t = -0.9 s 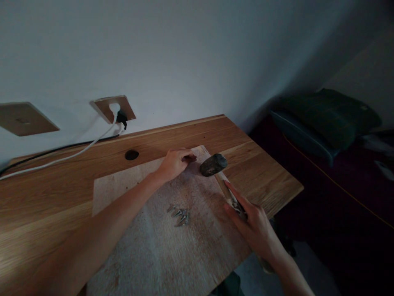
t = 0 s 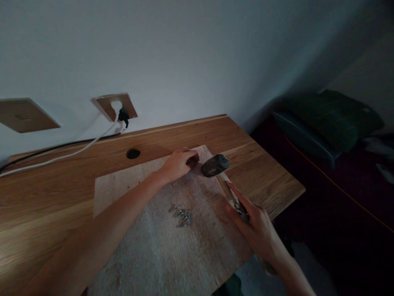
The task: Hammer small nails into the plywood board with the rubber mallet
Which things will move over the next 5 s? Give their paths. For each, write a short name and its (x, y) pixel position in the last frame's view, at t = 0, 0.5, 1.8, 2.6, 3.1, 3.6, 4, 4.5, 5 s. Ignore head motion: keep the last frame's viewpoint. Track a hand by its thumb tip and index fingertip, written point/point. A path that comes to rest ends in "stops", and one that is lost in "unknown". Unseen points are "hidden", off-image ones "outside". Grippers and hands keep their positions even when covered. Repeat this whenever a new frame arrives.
dark-headed mallet with wooden handle: (227, 187) (225, 188) (218, 179) (216, 179) (223, 180) (221, 184) stops
small metal nail: hidden hidden hidden hidden hidden hidden hidden (175, 193) (182, 160)
left hand: (191, 163)/(196, 163) (192, 164)/(199, 158) (196, 167)/(199, 155) (194, 165)/(198, 154) (195, 165)/(199, 155) (191, 165)/(199, 156) (171, 210)/(173, 207) (171, 196)/(172, 202) (182, 163)/(185, 164)
right hand: (228, 205)/(226, 183) (226, 202)/(222, 191) (217, 193)/(219, 180) (215, 193)/(217, 179) (220, 194)/(223, 180) (220, 197)/(223, 186) stops

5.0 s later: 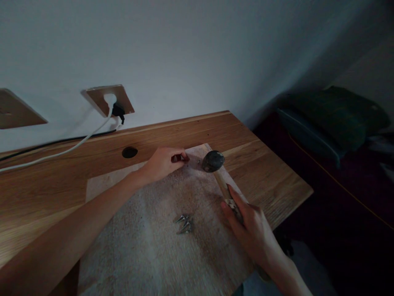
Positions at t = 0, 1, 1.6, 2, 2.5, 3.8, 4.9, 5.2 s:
dark-headed mallet with wooden handle: (223, 186) (223, 186) (225, 185) (212, 183) (210, 186) (218, 196) stops
left hand: (183, 163)/(186, 163) (184, 164)/(184, 169) (183, 167)/(190, 158) (185, 166)/(191, 157) (182, 167)/(192, 156) (171, 222)/(177, 225) (170, 222)/(173, 221) (170, 221)/(172, 221)
right hand: (224, 202)/(224, 186) (225, 202)/(225, 186) (224, 202)/(225, 186) (213, 199)/(213, 182) (210, 202)/(208, 183) (223, 214)/(220, 197) stops

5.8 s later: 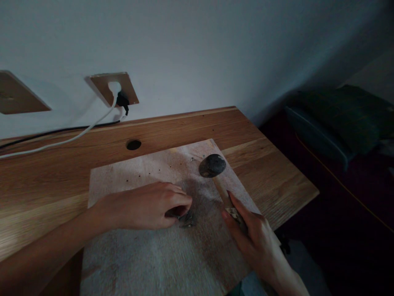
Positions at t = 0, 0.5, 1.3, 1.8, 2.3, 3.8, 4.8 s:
small metal nail: hidden hidden hidden (181, 214) (182, 202) (189, 199) (188, 196)
left hand: (171, 213)/(175, 221) (172, 215)/(178, 220) (179, 211)/(184, 220) (178, 211)/(177, 224) (178, 202)/(177, 212) (187, 197)/(189, 207) (184, 196)/(185, 200)

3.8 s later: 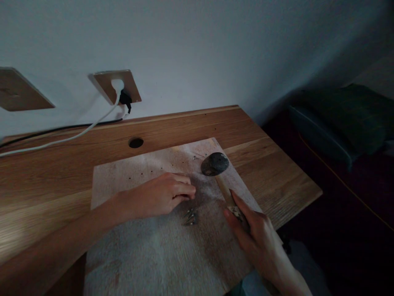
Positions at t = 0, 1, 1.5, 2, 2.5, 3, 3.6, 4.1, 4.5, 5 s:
small metal nail: (191, 197) (190, 194) (191, 191) (191, 184) (188, 173) (181, 164) (176, 160) (179, 160) (182, 163) (182, 163)
left hand: (189, 196)/(191, 205) (186, 194)/(187, 199) (189, 191)/(190, 195) (188, 184)/(191, 187) (184, 174)/(186, 176) (178, 166)/(181, 166) (174, 160)/(179, 162) (176, 161)/(182, 162) (177, 162)/(182, 167) (177, 163)/(184, 166)

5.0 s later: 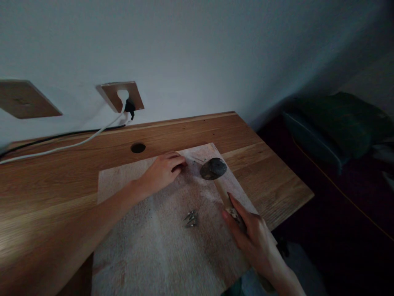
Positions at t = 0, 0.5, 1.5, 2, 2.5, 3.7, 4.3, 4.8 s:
dark-headed mallet with wooden handle: (223, 194) (218, 189) (212, 186) (221, 194) (219, 194) (203, 190) (199, 191) (215, 202)
small metal nail: hidden hidden hidden hidden (176, 179) (171, 167) (174, 168) (175, 168)
left hand: (178, 167)/(184, 170) (179, 168)/(186, 160) (181, 168)/(186, 158) (186, 223)/(186, 215) (169, 186)/(174, 190) (171, 171)/(174, 167) (169, 171)/(176, 158) (178, 181)/(172, 176)
right hand: (225, 210)/(224, 195) (219, 208)/(220, 188) (210, 203)/(214, 184) (219, 213)/(219, 197) (219, 212)/(219, 195) (203, 208)/(203, 189) (198, 206)/(198, 186) (214, 219)/(216, 199)

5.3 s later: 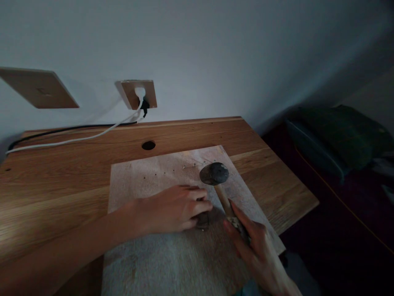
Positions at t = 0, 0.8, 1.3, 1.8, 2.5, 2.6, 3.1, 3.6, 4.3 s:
dark-headed mallet with wooden handle: (224, 201) (223, 200) (223, 200) (224, 201) (198, 189) stops
left hand: (198, 218)/(204, 217) (168, 168)/(171, 170) (171, 170)/(174, 172) (173, 170)/(174, 171) (166, 171)/(176, 157) stops
right hand: (226, 221)/(224, 201) (226, 220)/(224, 201) (226, 220)/(224, 200) (226, 221)/(224, 201) (200, 205)/(196, 187) stops

